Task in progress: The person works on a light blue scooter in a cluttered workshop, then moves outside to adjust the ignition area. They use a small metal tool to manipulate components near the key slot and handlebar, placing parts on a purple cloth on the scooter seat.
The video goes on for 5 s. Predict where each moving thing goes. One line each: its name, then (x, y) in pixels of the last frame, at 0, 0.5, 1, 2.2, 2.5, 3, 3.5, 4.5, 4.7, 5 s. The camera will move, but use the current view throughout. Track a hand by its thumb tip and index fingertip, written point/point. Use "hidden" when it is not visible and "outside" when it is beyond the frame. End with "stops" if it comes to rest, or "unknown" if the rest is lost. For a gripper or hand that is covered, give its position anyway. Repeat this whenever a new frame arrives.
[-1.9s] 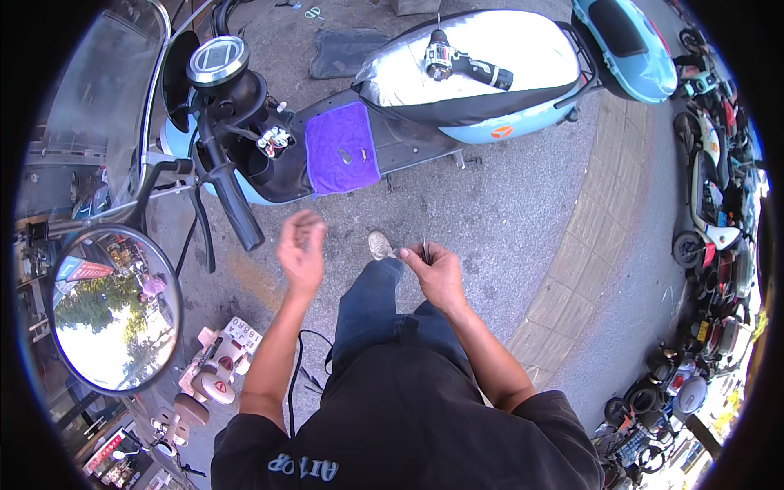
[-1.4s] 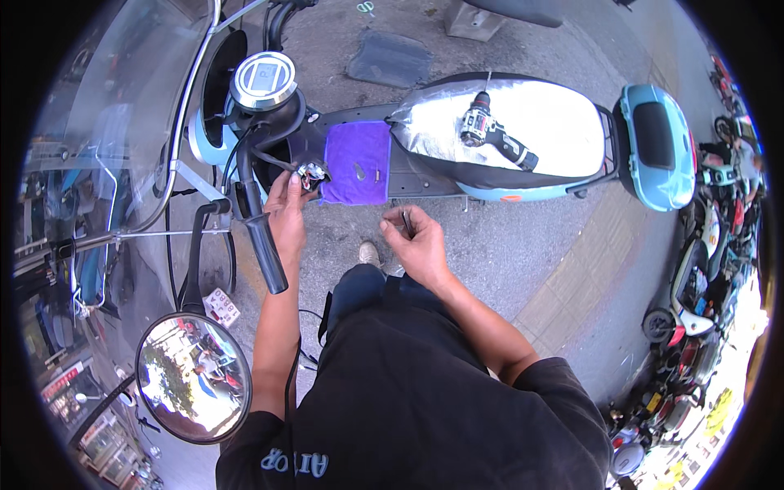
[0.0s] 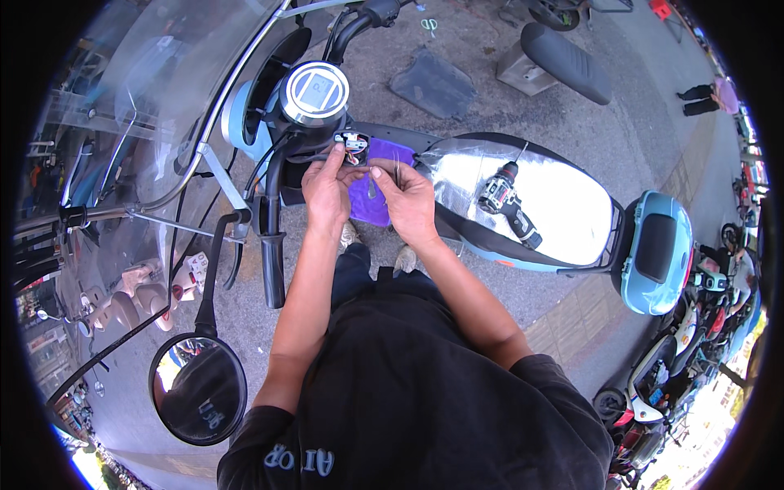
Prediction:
metal tweezers: (398, 174) (396, 177) (390, 177) (385, 176) (386, 175) (380, 176) (376, 169) (379, 155) (381, 148) (379, 148)
left hand: (337, 147)/(345, 144) (340, 148)/(342, 145) (339, 153)/(343, 154) (353, 171)/(327, 144) stops
right hand: (373, 170)/(369, 164) (371, 168)/(371, 162) (368, 166)/(371, 163) (362, 167)/(363, 163) (363, 167)/(362, 164) (364, 168)/(365, 158) (365, 166)/(363, 157) stops

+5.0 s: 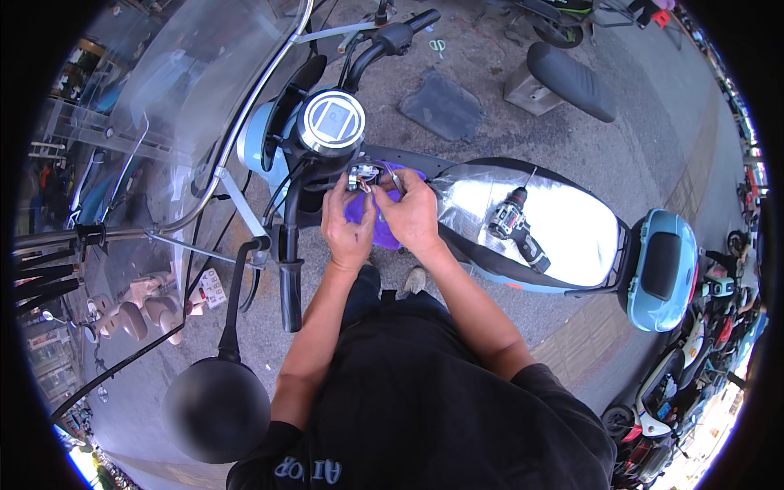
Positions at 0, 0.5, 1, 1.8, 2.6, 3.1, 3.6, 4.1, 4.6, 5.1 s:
handlebar switch housing with wires: (363, 178) (356, 173) (353, 172) stops
metal tweezers: (393, 176) (391, 203) (380, 196) (379, 195) (379, 192) (379, 192) (378, 192) (382, 194) (379, 172) (382, 165)
left hand: (368, 198)/(344, 174) (363, 196)/(337, 172) (363, 196)/(335, 172) (365, 194)/(337, 171) (365, 194)/(338, 171) (366, 194)/(339, 171) (367, 193)/(340, 171) (366, 191)/(339, 169) (352, 192)/(334, 170) (354, 192)/(333, 171)
right hand: (376, 190)/(387, 180) (395, 213)/(393, 207) (387, 211)/(391, 203) (385, 208)/(389, 203) (385, 208)/(388, 204) (385, 207)/(388, 201) (383, 206)/(387, 200) (389, 208)/(395, 202) (371, 176)/(364, 165) (365, 158)/(356, 166)

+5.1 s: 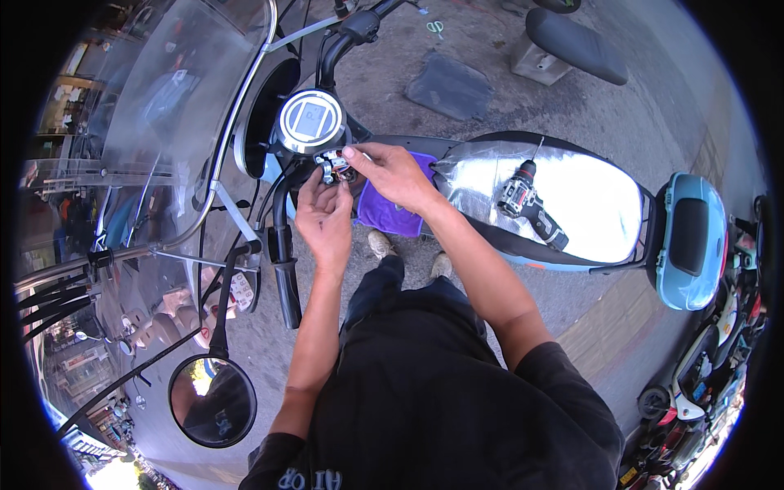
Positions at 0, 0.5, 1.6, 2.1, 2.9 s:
metal tweezers: (366, 156) hidden (365, 168) (367, 171) (368, 176)

